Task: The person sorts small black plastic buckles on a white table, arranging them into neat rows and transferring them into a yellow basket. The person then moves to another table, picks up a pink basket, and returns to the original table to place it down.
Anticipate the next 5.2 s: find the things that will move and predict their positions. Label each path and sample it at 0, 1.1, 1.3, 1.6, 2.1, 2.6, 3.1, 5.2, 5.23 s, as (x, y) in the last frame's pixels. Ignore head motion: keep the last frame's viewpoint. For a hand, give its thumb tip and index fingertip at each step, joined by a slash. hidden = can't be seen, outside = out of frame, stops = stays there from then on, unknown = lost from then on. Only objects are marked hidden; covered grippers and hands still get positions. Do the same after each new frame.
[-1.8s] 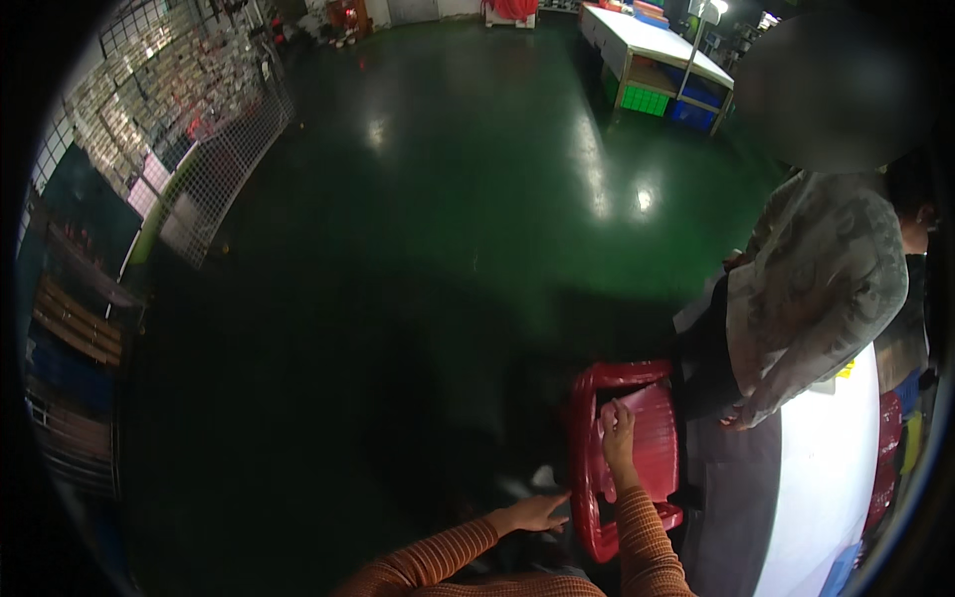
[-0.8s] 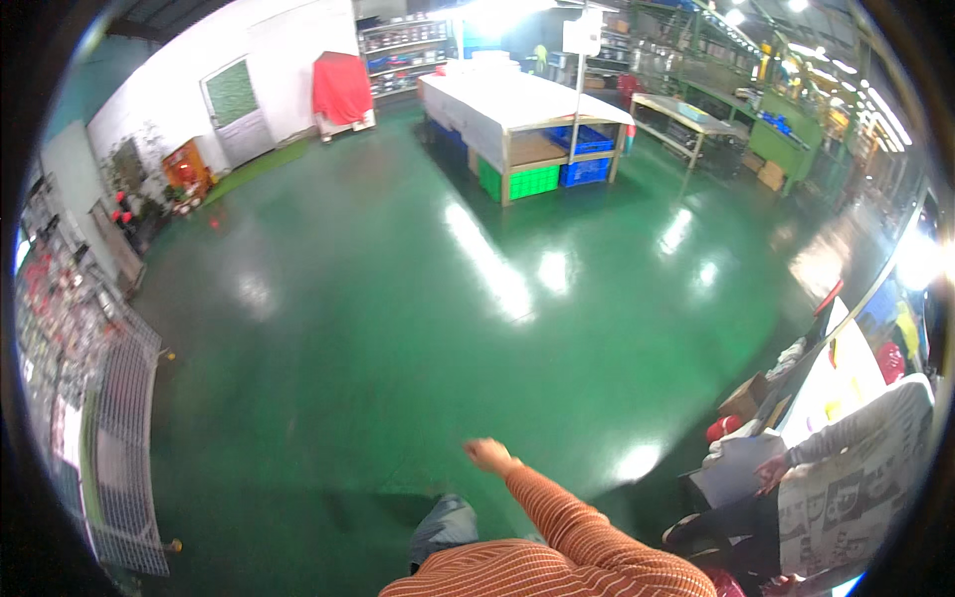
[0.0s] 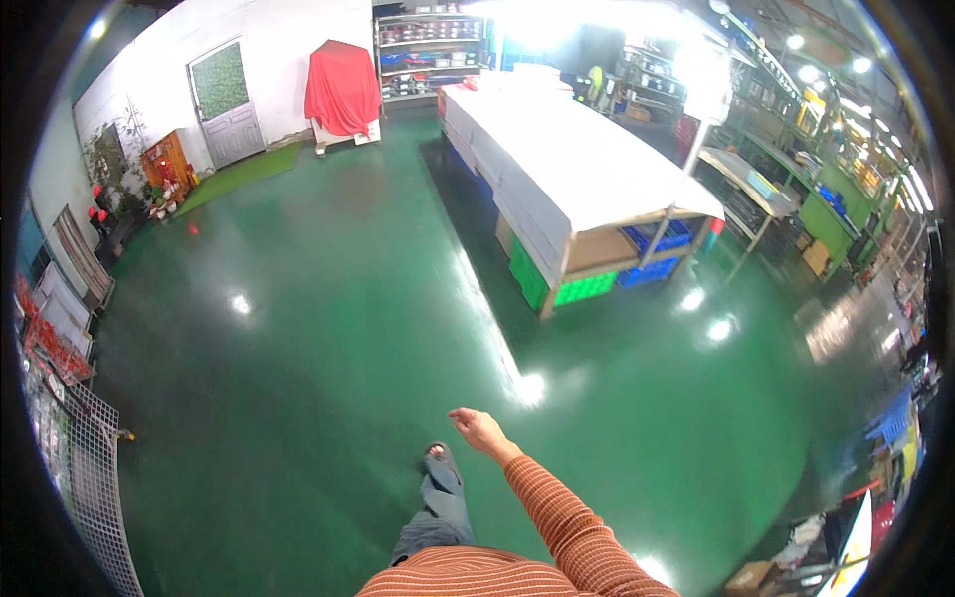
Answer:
pink plastic basket: hidden (528, 70) (528, 70) (528, 70) (528, 70) (532, 70) (530, 59) (399, 315) (392, 329)
left hand: (358, 576)/(354, 579) (338, 253)/(336, 260) (370, 172)/(369, 176) (429, 120)/(431, 121) (467, 102)/(471, 101) (474, 103)/(479, 103) (474, 104)/(478, 103) (495, 268)/(498, 269) (497, 267)/(500, 268)
right hand: (456, 428)/(454, 421) (439, 152)/(439, 153) (447, 158)/(448, 162) (460, 146)/(461, 151) (489, 84)/(491, 86) (522, 72)/(527, 70) (524, 61)/(527, 59) (385, 302)/(378, 311) (386, 312)/(379, 322)

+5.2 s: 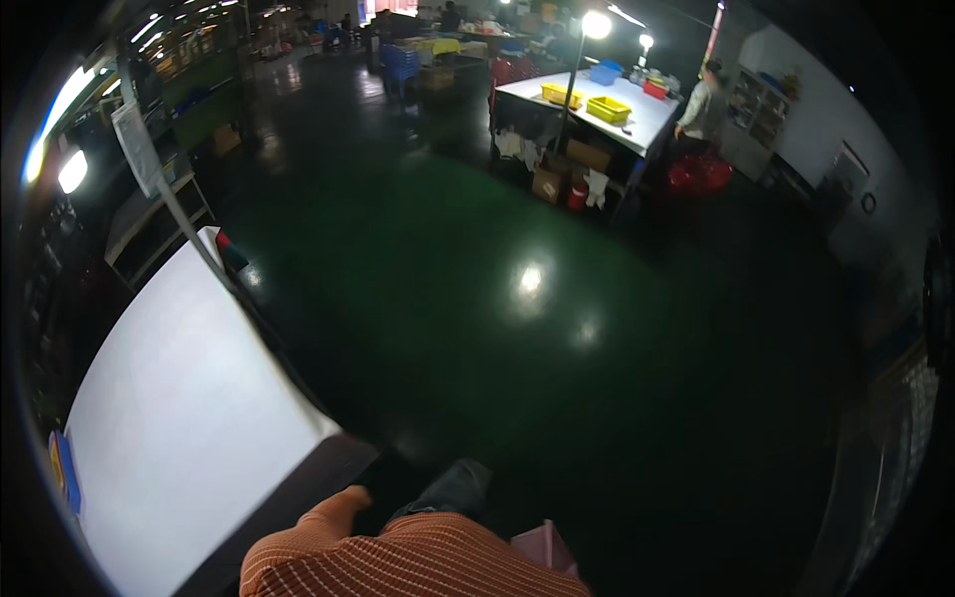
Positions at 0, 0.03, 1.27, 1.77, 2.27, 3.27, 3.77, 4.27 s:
pink plastic basket: (546, 552) (570, 541) (689, 154) (657, 104) (631, 96) stops
left hand: (378, 503)/(373, 500) (374, 501)/(368, 499) (579, 251)/(572, 255) (646, 135)/(645, 134) (637, 134)/(634, 131) (628, 144)/(626, 141) (634, 149)/(633, 148) (628, 154)/(627, 154)
right hand: (549, 575)/(560, 573) (561, 562)/(571, 560) (694, 182)/(693, 180) (665, 122)/(664, 121) (637, 106)/(635, 104) (617, 126)/(615, 122) (614, 130)/(609, 125) (628, 149)/(629, 145)

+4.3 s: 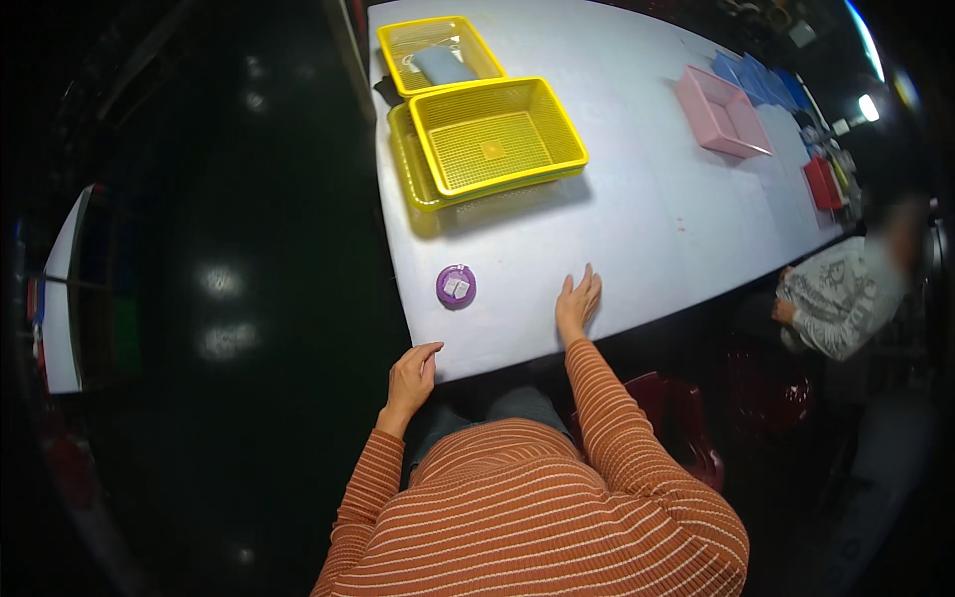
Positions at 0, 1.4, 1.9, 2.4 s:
left hand: (432, 356)/(440, 346) (390, 452)/(393, 446) (416, 422)/(416, 415) (442, 425)/(444, 419)

